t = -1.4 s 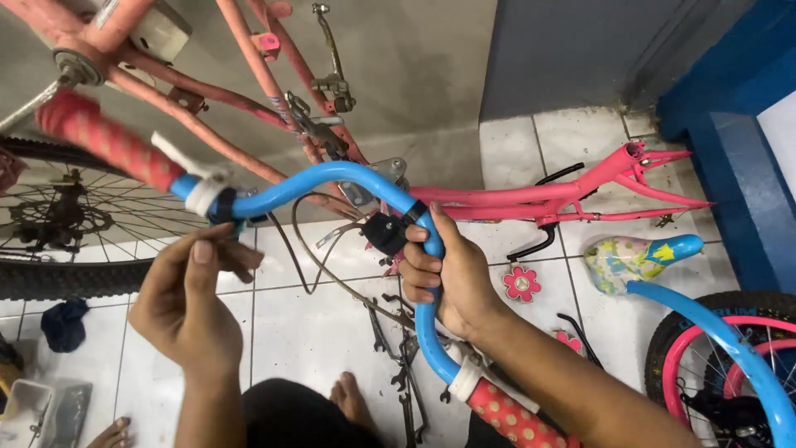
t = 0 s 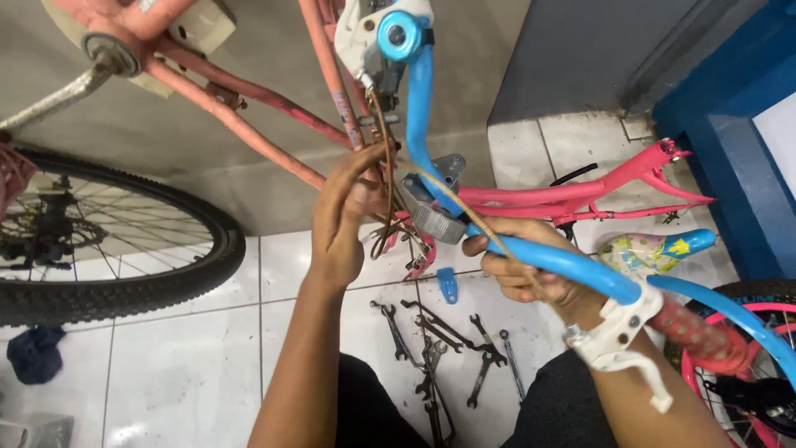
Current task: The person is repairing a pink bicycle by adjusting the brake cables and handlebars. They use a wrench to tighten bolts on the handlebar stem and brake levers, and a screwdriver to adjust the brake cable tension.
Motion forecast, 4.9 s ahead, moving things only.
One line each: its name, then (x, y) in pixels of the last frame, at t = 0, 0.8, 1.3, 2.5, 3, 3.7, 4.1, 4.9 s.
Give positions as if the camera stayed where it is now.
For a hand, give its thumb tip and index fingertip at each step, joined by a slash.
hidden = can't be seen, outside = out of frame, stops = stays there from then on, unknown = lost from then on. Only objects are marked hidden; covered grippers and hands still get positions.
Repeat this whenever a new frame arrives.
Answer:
blue handlebar with red grips and brake cables: (463, 224) (447, 223) (446, 221) (451, 211) stops
left hand: (358, 184)/(384, 144) (407, 206)/(387, 146) (412, 185)/(396, 154) (421, 154)/(426, 134) (402, 139)/(417, 131) (402, 228)/(391, 175) (384, 205)/(398, 206) (400, 211)/(399, 206)
right hand: (484, 218)/(488, 246) (464, 222)/(489, 254) (461, 218)/(490, 248) (491, 238)/(482, 187) (502, 208)/(521, 193) (502, 207)/(522, 204) stops

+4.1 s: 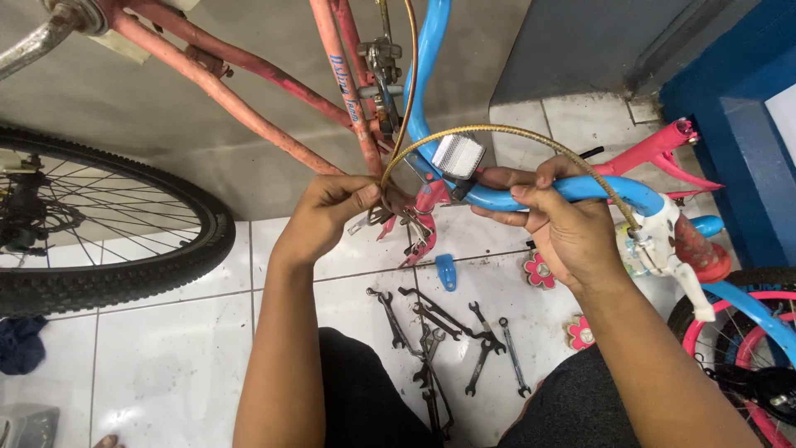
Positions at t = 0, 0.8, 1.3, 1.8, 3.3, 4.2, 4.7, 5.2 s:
blue handlebar with red grips and brake cables: (458, 187) (465, 189) (461, 185) (462, 185) (474, 184) (489, 182) (473, 183) (466, 185)
left hand: (391, 186)/(407, 188) (410, 193)/(409, 187) (401, 203)/(402, 176) (390, 183)/(405, 166) (379, 171)/(416, 187) (387, 213)/(410, 235) (371, 175)/(400, 180) (347, 158)/(380, 168)
right hand: (517, 189)/(541, 186) (520, 188)/(544, 188) (522, 182)/(544, 185) (521, 181)/(543, 184) (520, 181)/(539, 189) (528, 176)/(542, 181) (524, 180)/(540, 184) (520, 183)/(537, 188)

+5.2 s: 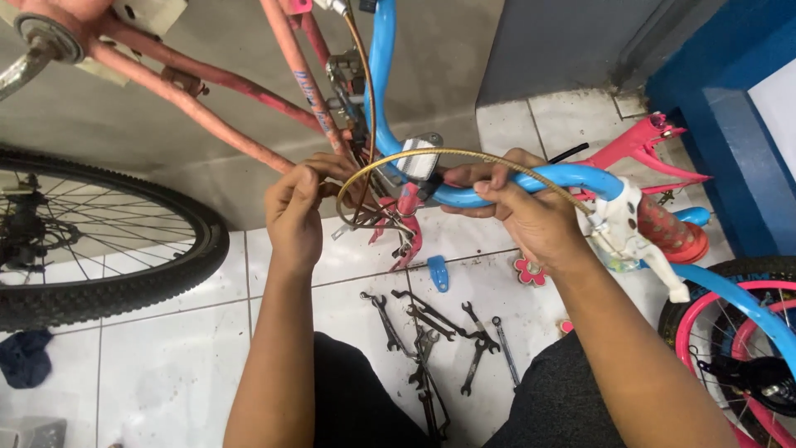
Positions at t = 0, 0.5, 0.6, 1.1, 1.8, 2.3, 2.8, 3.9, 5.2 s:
left hand: (307, 168)/(344, 176) (341, 182)/(359, 164) (340, 181)/(356, 157) (339, 174)/(380, 159) (332, 171)/(385, 195) (330, 174)/(381, 182) (325, 169)/(386, 173) (361, 168)/(369, 148) (338, 188)/(352, 193)

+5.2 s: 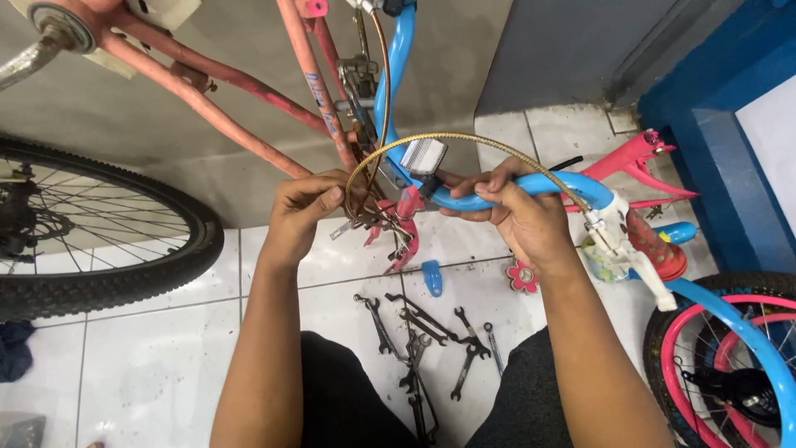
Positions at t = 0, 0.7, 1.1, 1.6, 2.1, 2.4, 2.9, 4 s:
blue handlebar with red grips and brake cables: (428, 189) (430, 191) (430, 193) (429, 192) (430, 195) (432, 207) (435, 225) (445, 243)
left hand: (346, 187)/(360, 193) (353, 190)/(358, 187) (359, 192)/(355, 175) (358, 192)/(368, 175) (349, 191)/(371, 142) (409, 216)/(374, 131) (413, 241)/(359, 121) (437, 254)/(359, 138)
right hand: (484, 185)/(493, 192) (484, 187)/(493, 193) (485, 187)/(495, 193) (485, 187)/(495, 191) (482, 199)/(493, 204) (486, 218)/(498, 226) (478, 250)/(492, 188) (487, 270)/(471, 246)

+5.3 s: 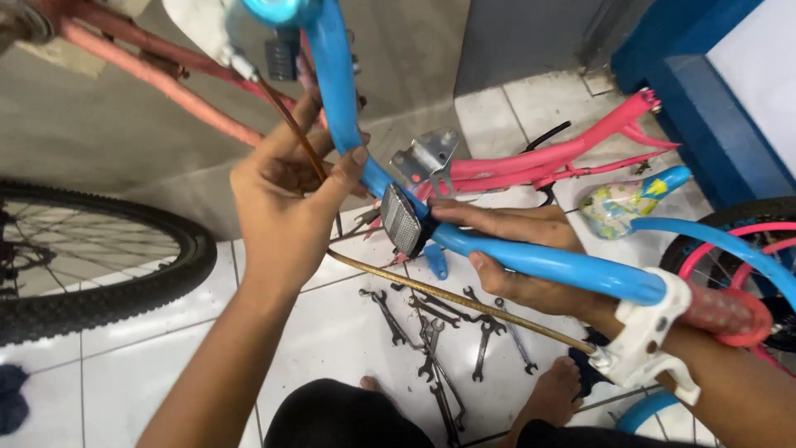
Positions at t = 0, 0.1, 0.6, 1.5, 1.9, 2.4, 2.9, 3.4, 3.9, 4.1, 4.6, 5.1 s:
blue handlebar with red grips and brake cables: (423, 224) (421, 233) (417, 360) (404, 355) (419, 353) (426, 369) (484, 407) (502, 392) (521, 379) (518, 377) (502, 366) (535, 375)
left hand: (363, 154)/(328, 91) (367, 171)/(327, 102) (387, 341)/(382, 331) (344, 346)/(339, 338) (363, 376)/(361, 332) (372, 370)/(354, 322) (397, 372)/(358, 329) (451, 431)/(448, 415) (466, 417)/(463, 406) (466, 416)/(463, 408) (457, 417)/(441, 398) (468, 440)/(461, 421)
right hand: (469, 256)/(445, 209) (458, 265)/(441, 228) (438, 418)/(441, 397) outside outside/(445, 447) (480, 389)/(479, 356) (487, 369)/(494, 355) (491, 337)/(497, 337) (503, 335)/(497, 324) (500, 335)/(496, 323) (495, 333)/(496, 312) (519, 328)/(532, 298)

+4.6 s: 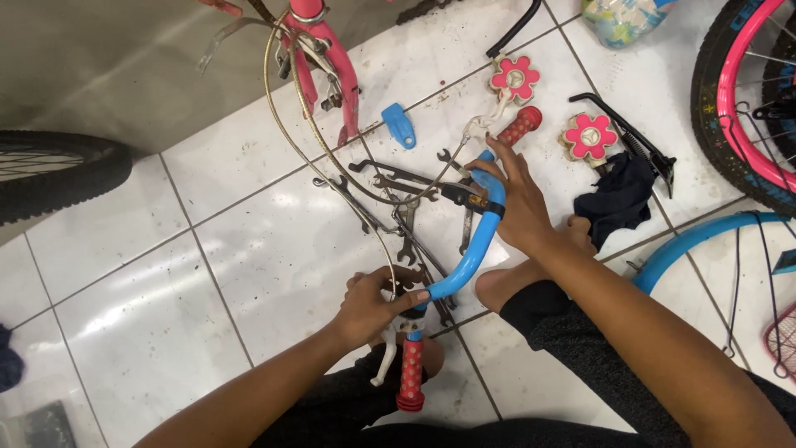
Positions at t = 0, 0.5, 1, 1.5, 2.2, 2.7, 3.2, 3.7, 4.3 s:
blue handlebar with red grips and brake cables: (488, 228) (529, 228) (510, 219) (486, 209) (437, 195) stops
left hand: (428, 292)/(414, 278) (448, 317)/(440, 298) (465, 296)/(463, 273) (450, 281)/(447, 267) (395, 287)/(378, 267) (379, 349)/(370, 325) (406, 313)/(383, 290) (486, 283)/(459, 281) (478, 195)/(481, 199)
right hand: (470, 185)/(471, 159) (501, 170)/(516, 126) (477, 158)/(473, 138) (490, 173)/(470, 134) (487, 226)/(482, 229) (456, 288)/(458, 288) (539, 319)/(511, 298) (566, 241)/(550, 236) (476, 108)/(470, 104)

